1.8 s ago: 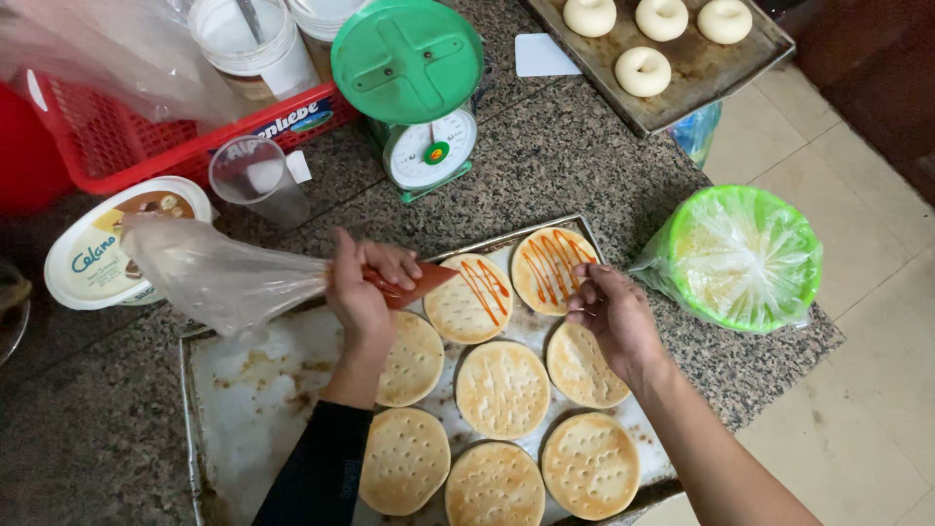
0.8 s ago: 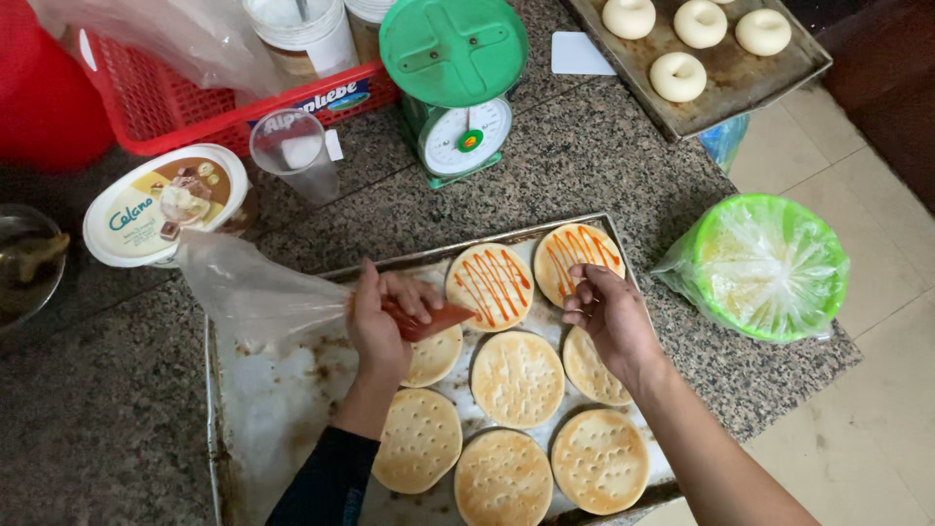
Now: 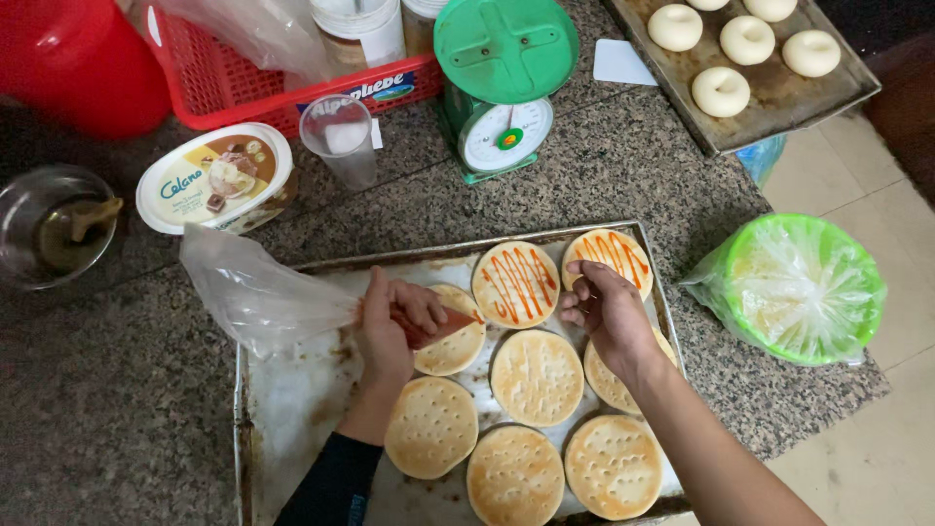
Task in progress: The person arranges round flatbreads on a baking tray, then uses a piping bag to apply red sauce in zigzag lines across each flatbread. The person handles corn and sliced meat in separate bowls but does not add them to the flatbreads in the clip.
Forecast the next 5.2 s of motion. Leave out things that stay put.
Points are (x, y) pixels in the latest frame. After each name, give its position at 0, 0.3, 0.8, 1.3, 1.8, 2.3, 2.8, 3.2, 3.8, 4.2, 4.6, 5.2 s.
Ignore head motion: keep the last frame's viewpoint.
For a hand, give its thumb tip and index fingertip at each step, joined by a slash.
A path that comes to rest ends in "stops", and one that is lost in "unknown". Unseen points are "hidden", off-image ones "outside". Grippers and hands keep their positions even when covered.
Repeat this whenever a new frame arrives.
clear piping bag of red sauce: (307, 305) (299, 310) (276, 334) (211, 349) (237, 380) (370, 379) (632, 378) (615, 347) (639, 299) (625, 300) (600, 303) (593, 325)
left hand: (368, 264)/(403, 312) (363, 269)/(398, 318) (338, 289)/(378, 332) (276, 300)/(323, 339) (285, 321)/(328, 361) (311, 333)/(374, 309) (611, 319)/(694, 311) (651, 308)/(692, 366) (697, 294)/(704, 352) (680, 293)/(693, 352) (658, 299)/(669, 353) (655, 320)/(659, 379)
right hand: (591, 264)/(573, 270) (591, 268)/(572, 273) (577, 272)/(561, 278) (553, 281)/(537, 286) (545, 286)/(528, 291) (653, 299)/(632, 301) (929, 428)/(900, 424) (895, 448)/(869, 444) (853, 453)/(834, 455) (835, 441)/(816, 446) (823, 435)/(807, 442) (809, 435)/(796, 442)

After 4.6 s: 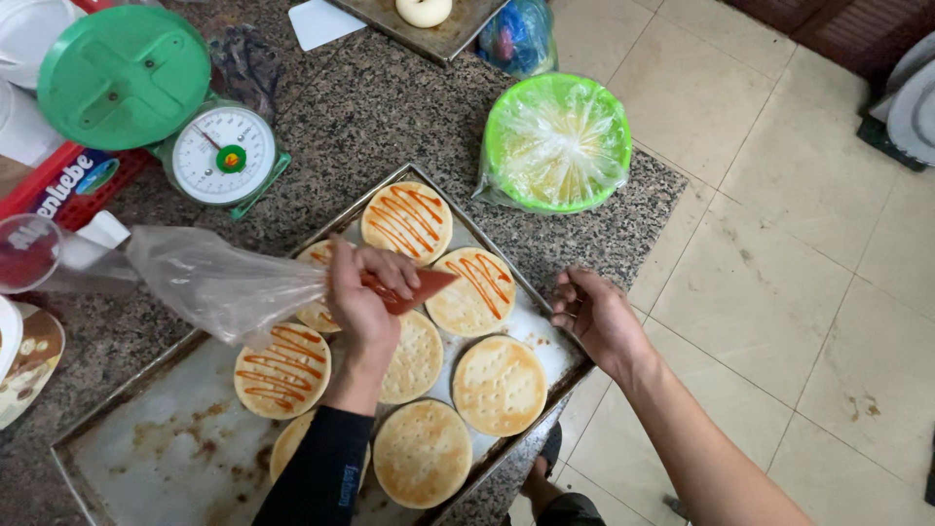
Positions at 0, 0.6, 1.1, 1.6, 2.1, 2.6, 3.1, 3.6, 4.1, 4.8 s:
clear piping bag of red sauce: (278, 286) (265, 314) (232, 356) (217, 387) (120, 425) (93, 449) (122, 469) (98, 495) (206, 467) (333, 475)
left hand: (340, 248)/(382, 288) (327, 274)/(374, 318) (273, 304)/(339, 333) (274, 338)/(322, 382) (191, 370)/(262, 403) (168, 389)/(231, 419) (178, 397)/(237, 443) (112, 436)/(183, 429) (120, 448)/(183, 383) (353, 399)/(422, 429)
right hand: (575, 269)/(564, 283) (564, 276)/(555, 289) (546, 290)/(534, 306) (505, 306)/(496, 320) (476, 313)/(466, 328) (454, 319)/(444, 336) (441, 324)/(432, 342) (439, 328)/(430, 346) (501, 320)/(490, 340) (636, 372)/(620, 383)

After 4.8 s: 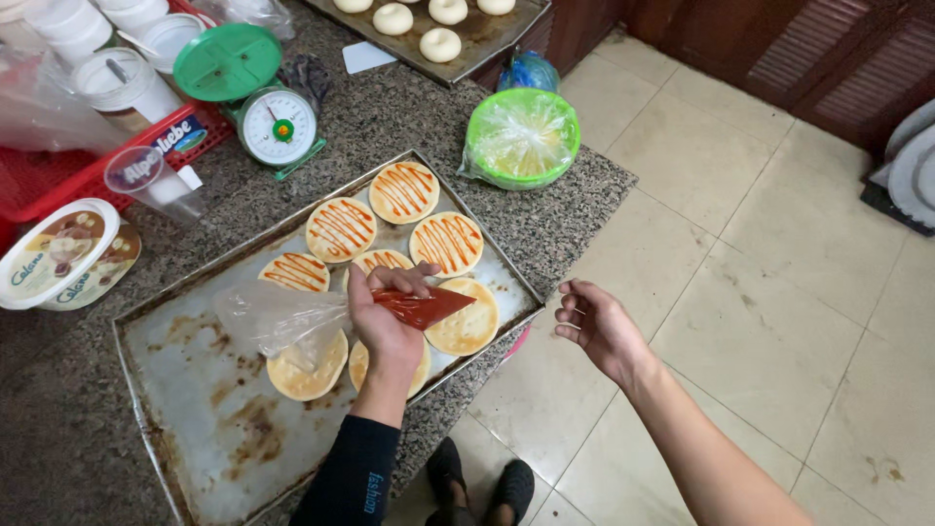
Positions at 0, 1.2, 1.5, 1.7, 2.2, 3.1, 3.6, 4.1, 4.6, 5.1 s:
clear piping bag of red sauce: (329, 313) (318, 285) (307, 284) (329, 297) (284, 302) (238, 349) (216, 355) (200, 381) (155, 391) (168, 419)
left hand: (348, 264)/(396, 289) (378, 264)/(405, 300) (369, 265)/(396, 299) (384, 269)/(403, 316) (344, 280)/(370, 316) (280, 311)/(318, 338) (275, 323)/(310, 358) (257, 345)/(284, 388) (216, 357)/(249, 388) (215, 372)/(244, 407)
right hand: (578, 285)/(565, 293) (558, 288)/(546, 296) (552, 287)/(538, 294) (544, 283)/(532, 291) (529, 281)/(517, 290) (497, 290)/(486, 301) (477, 297)/(467, 310) (456, 307)/(446, 320) (446, 314)/(436, 327) (432, 315)/(422, 328)

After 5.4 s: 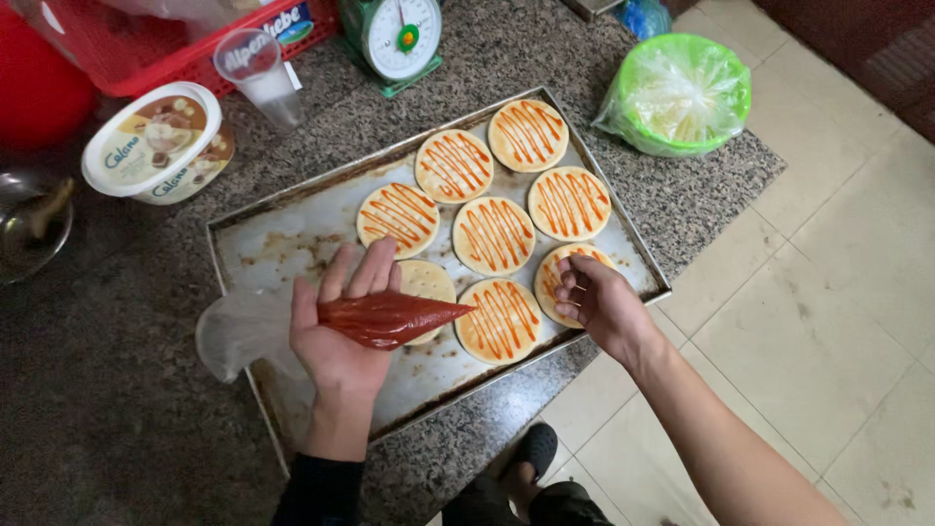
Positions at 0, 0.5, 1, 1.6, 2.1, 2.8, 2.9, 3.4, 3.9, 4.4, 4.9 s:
clear piping bag of red sauce: (339, 319) (171, 295) (136, 243) (42, 230) (28, 261) outside outside (66, 356) outside outside hidden
left hand: (300, 284)/(351, 256) (286, 250)/(347, 249) (301, 237)/(352, 272) (307, 251)/(353, 297) (286, 259)/(332, 300) (266, 277)/(313, 318) (244, 286)/(291, 314) (217, 305)/(269, 311) (212, 292)/(262, 304) (189, 256)/(251, 268) (224, 150)/(308, 174)
right hand: (577, 257)/(564, 270) (536, 235)/(522, 249) (532, 242)/(519, 255) (515, 242)/(503, 258) (510, 245)/(498, 260) (494, 243)/(483, 260) (494, 245)/(484, 262) (444, 288)/(441, 283) (389, 299)/(382, 296) (405, 260)/(407, 261) (488, 177)/(482, 184)

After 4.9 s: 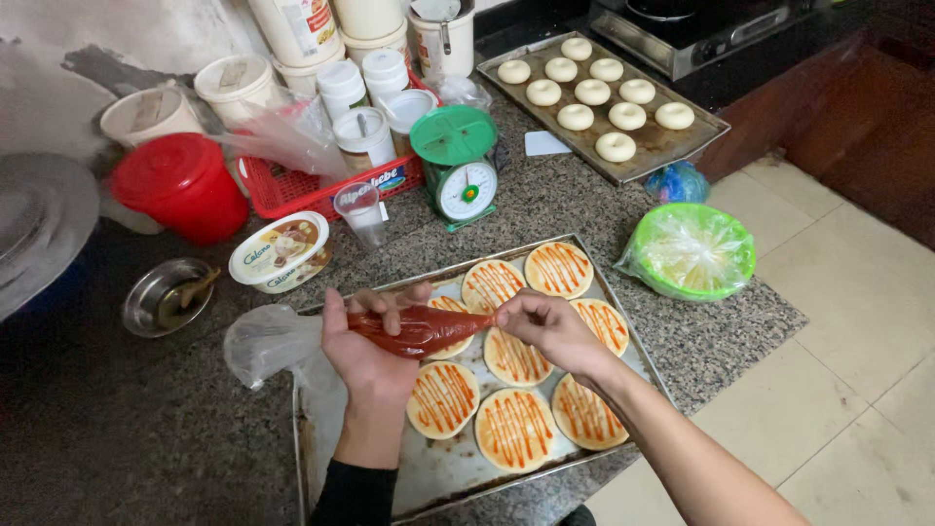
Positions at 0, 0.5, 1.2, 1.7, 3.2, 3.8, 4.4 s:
clear piping bag of red sauce: (362, 326) (441, 289) (302, 249) (292, 120) (470, 130) stops
clear plastic cover bag: (691, 253) (691, 253) (691, 253) (691, 253) (705, 245) (697, 252) (731, 225)
left hand: (327, 292)/(375, 312) (455, 257)/(509, 285) (357, 251)/(364, 246) (338, 155)/(329, 176) (709, 246)/(713, 232) (652, 244)/(647, 242) (741, 272)/(735, 265)
right hand: (502, 323)/(498, 328) (535, 305)/(514, 312) (461, 219)/(437, 231) (479, 193)/(450, 206) (758, 239)/(748, 219) (769, 240)/(764, 238) (777, 236)/(766, 224)

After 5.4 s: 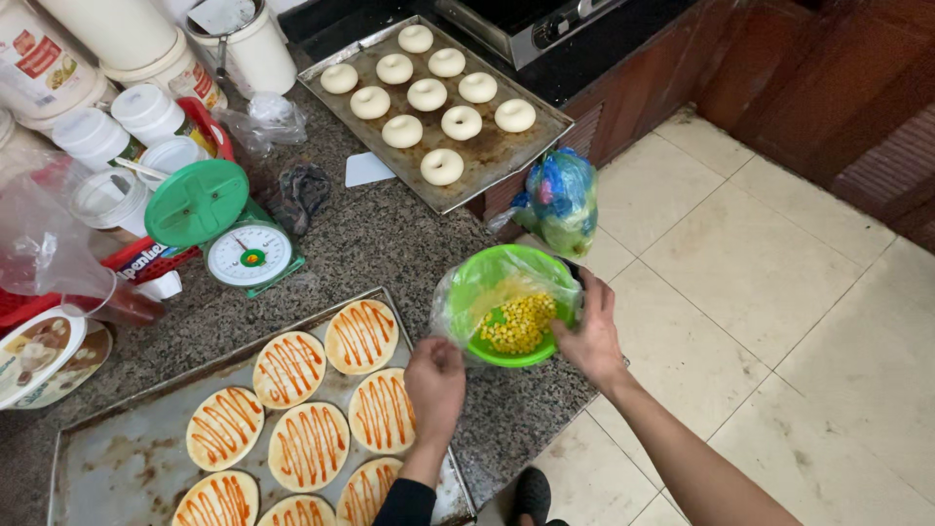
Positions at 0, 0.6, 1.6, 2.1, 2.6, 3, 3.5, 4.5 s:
green colander of corn: (511, 305) (511, 305) (511, 305) (511, 305) (518, 354) (526, 319) (473, 299) outside
clear plastic cover bag: (504, 292) (504, 291) (499, 292) (455, 320) (451, 380) stops
left hand: (454, 349)/(442, 341) (452, 311)/(446, 318) (477, 314)/(465, 295) (462, 310)/(449, 293) (463, 347)/(451, 335) (464, 319)/(468, 332) (412, 319)/(419, 332) outside
right hand: (561, 319)/(585, 273) (575, 277)/(578, 304) (540, 272)/(545, 275) (563, 274)/(569, 274) (558, 321)/(573, 315) (601, 270)/(555, 278) (543, 314)/(519, 309) (87, 411)/(73, 441)

